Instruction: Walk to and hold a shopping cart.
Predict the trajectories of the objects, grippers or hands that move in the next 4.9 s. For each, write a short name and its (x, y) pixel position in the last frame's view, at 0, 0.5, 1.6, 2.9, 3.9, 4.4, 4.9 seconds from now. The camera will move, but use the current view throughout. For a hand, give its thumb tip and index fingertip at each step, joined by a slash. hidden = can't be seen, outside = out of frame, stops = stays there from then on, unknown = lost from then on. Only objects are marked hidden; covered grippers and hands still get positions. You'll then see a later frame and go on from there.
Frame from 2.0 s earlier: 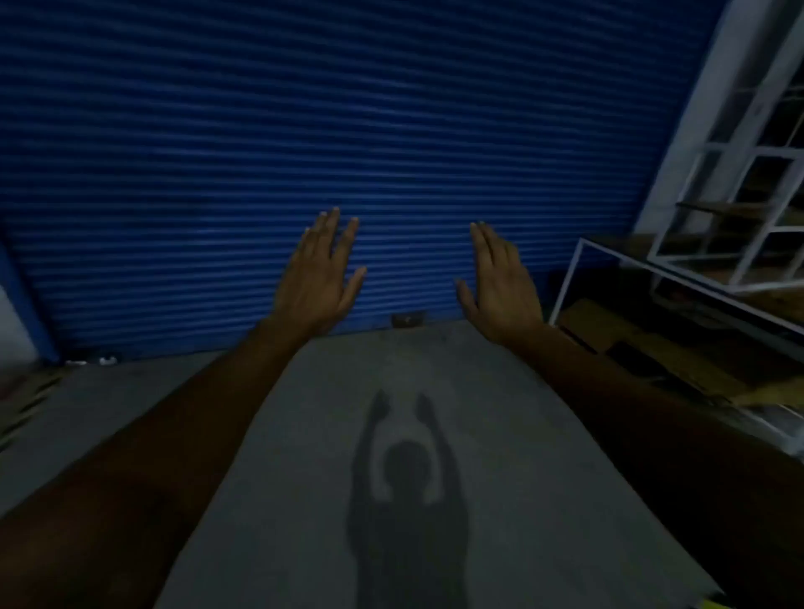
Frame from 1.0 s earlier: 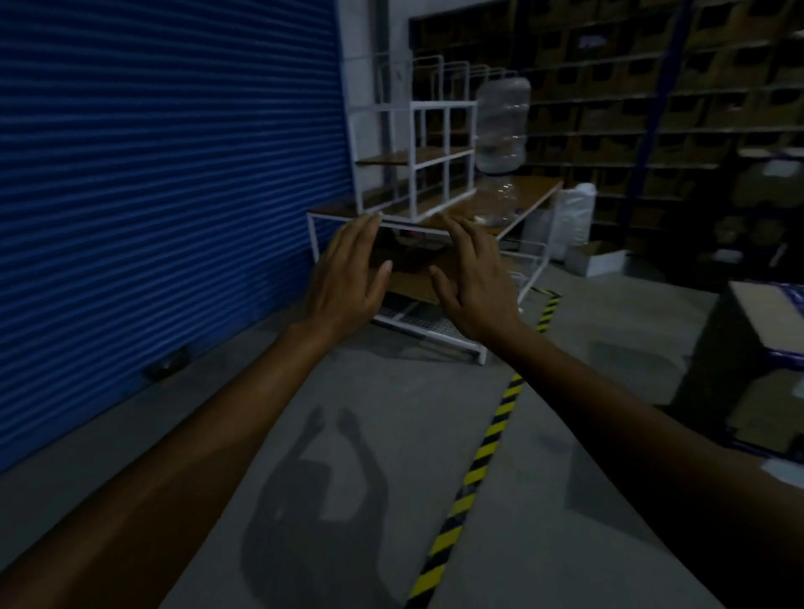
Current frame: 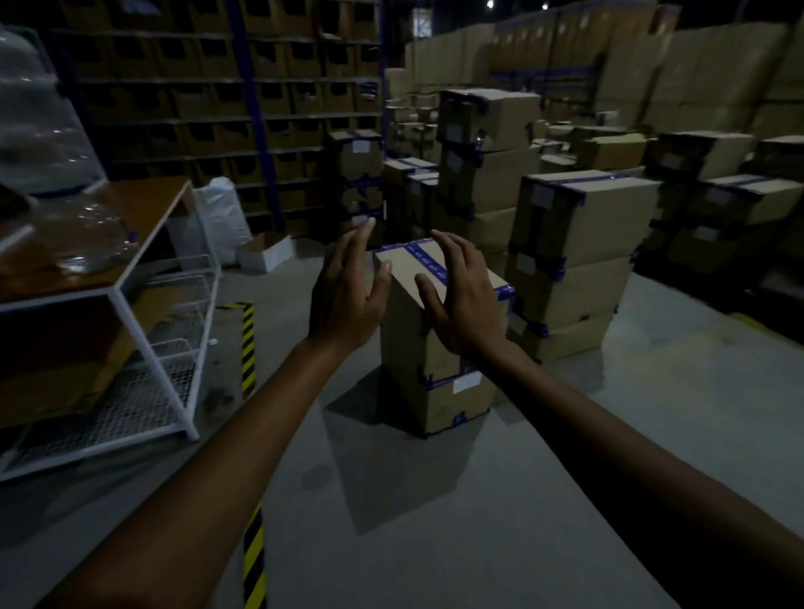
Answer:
left hand: (385, 258)/(367, 217) (546, 234)/(536, 209) outside outside outside outside outside
right hand: (419, 270)/(436, 231) (569, 253)/(592, 232) outside outside outside outside outside

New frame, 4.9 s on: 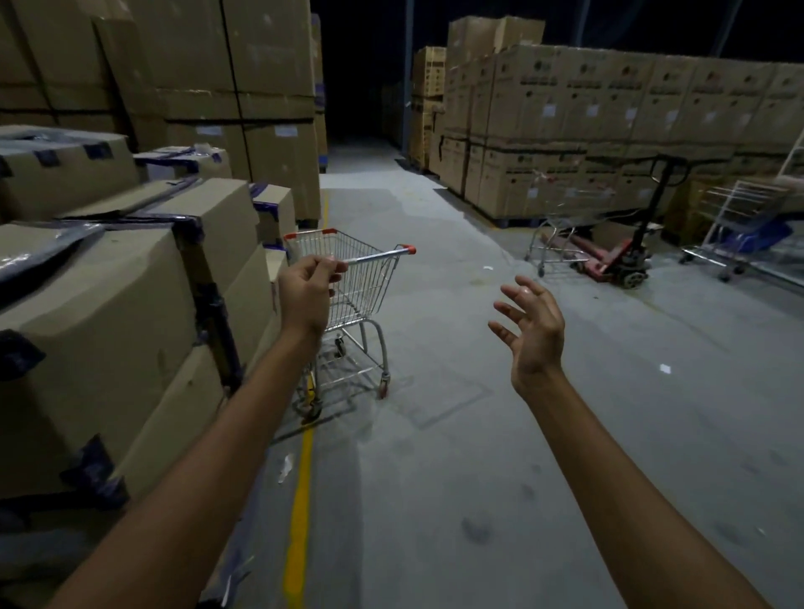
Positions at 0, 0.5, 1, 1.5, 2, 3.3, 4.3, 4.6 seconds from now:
metal shopping cart with red corners: (345, 295) (345, 295) (345, 295) (345, 295) (335, 288) (427, 289) (493, 270) (512, 270)
left hand: (330, 261)/(346, 271) (361, 212)/(371, 220) (366, 205)/(373, 214) (340, 231)/(341, 237) (340, 258)/(325, 268) (420, 259)/(407, 273) (464, 233)/(455, 246) (477, 227)/(469, 242)
right hand: (519, 290)/(513, 280) (474, 224)/(471, 224) (446, 209)/(441, 210) (399, 215)/(398, 220) (383, 254)/(391, 261) (469, 266)/(473, 278) (505, 252)/(504, 258) (515, 246)/(516, 257)

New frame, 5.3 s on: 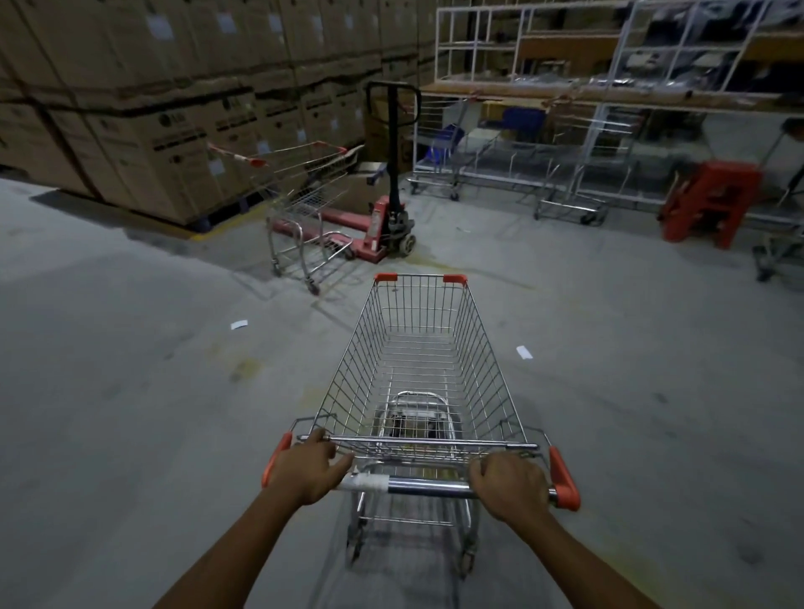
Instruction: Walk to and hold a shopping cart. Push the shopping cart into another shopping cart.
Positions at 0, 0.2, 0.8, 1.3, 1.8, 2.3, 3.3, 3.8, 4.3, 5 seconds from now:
metal shopping cart with red corners: (418, 383) (417, 360) (413, 321) (430, 308) (473, 283) (486, 273) (352, 257) stops
left hand: (350, 451)/(334, 460) (349, 417)/(335, 423) (354, 356)/(347, 364) (377, 337)/(365, 353) (426, 312)/(409, 329) (441, 307)/(428, 319) (205, 210)/(212, 215) (184, 160)/(191, 164) (162, 140)/(163, 141) (188, 131)/(187, 131)
right hand: (476, 458)/(491, 479) (463, 434)/(477, 457) (444, 396)/(449, 420) (463, 383)/(469, 406) (508, 348)/(517, 368) (530, 337)/(530, 350) (288, 225)/(286, 222) (250, 165)/(247, 165) (201, 141)/(201, 147) (217, 134)/(215, 135)

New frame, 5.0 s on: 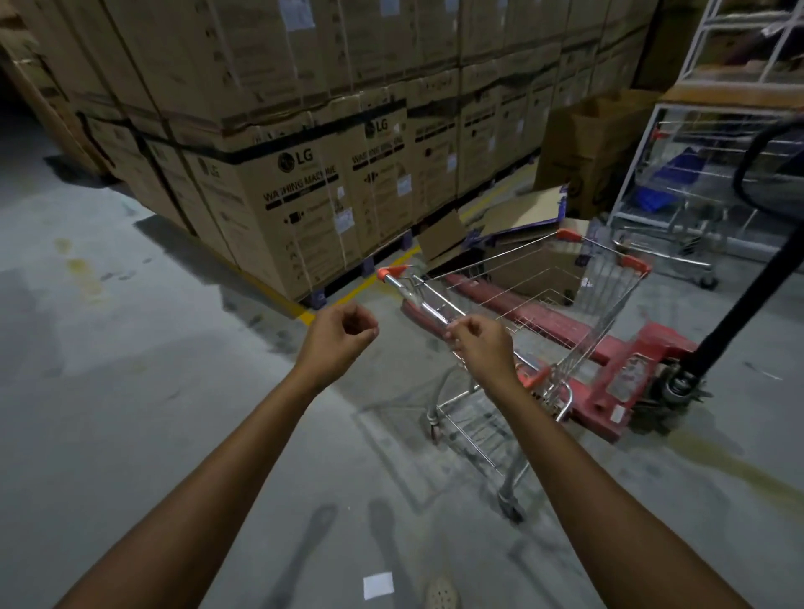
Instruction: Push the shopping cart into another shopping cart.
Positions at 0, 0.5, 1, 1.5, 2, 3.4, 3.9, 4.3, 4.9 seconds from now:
metal shopping cart with red corners: (534, 326) (526, 322) (549, 333) (546, 335) (520, 347) outside outside hidden hidden
left hand: (375, 331)/(373, 329) (410, 320)/(413, 273) (410, 309)/(440, 282) (409, 315)/(436, 294) (370, 353)/(397, 326) outside outside unknown
right hand: (453, 329)/(448, 335) (436, 324)/(469, 298) (440, 325)/(478, 331) (436, 328)/(467, 359) (391, 367)/(438, 392) outside outside unknown

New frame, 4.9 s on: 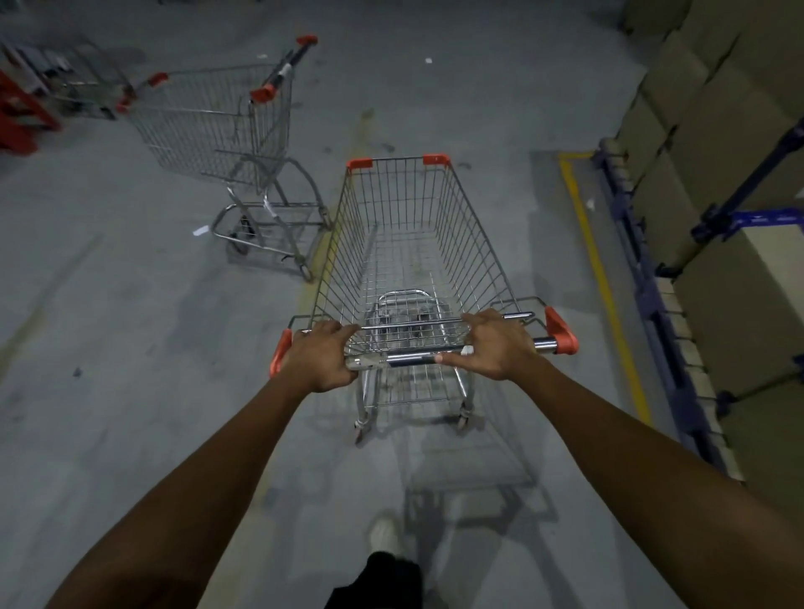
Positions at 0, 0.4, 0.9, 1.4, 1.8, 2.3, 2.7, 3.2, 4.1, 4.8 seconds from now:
metal shopping cart with red corners: (404, 267) (420, 215) (436, 170) (443, 147) (435, 134) (415, 127) (397, 130) (387, 131) (376, 125) (376, 125)
left hand: (361, 371)/(357, 324) (395, 279)/(387, 245) (431, 205)/(421, 183) (510, 158)/(470, 152) (523, 124)/(483, 126) (516, 94)/(473, 106) (505, 87)/(467, 100) (490, 84)/(450, 101) (402, 74)/(385, 95) (311, 75)/(299, 84)
right hand: (435, 358)/(467, 344) (458, 261)/(467, 242) (486, 184)/(502, 190) (539, 122)/(531, 137) (532, 94)/(522, 104) (510, 76)/(502, 86) (491, 68)/(484, 78) (473, 68)/(472, 74) (406, 80)/(394, 78) (325, 92)/(317, 91)

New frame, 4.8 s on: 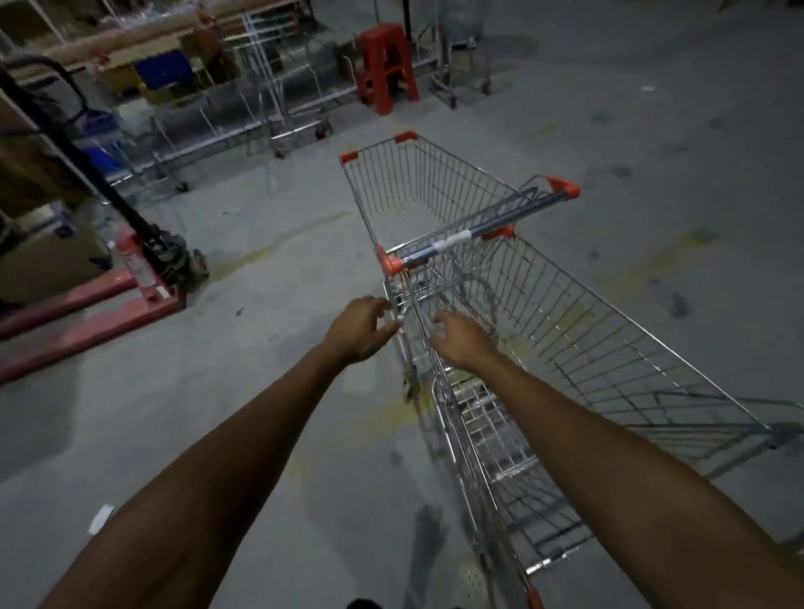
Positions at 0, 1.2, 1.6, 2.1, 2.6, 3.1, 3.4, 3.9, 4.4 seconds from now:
metal shopping cart with red corners: (433, 220) (427, 221) (435, 224) (438, 219) (439, 223) (440, 221) (444, 230) stops
metal shopping cart with red corners: (553, 370) (537, 355) (529, 345) (519, 333) (510, 321) (511, 315) (505, 306) (496, 293) (492, 289)
left hand: (402, 319)/(389, 311) (437, 256)/(414, 268) (433, 257)/(412, 271) (432, 254)/(419, 267) (407, 274)/(399, 266) (391, 275)/(397, 274) (398, 280)/(402, 277) (407, 281)/(406, 277) (404, 283)/(404, 279)
right hand: (430, 337)/(434, 318) (422, 319)/(431, 316) unknown

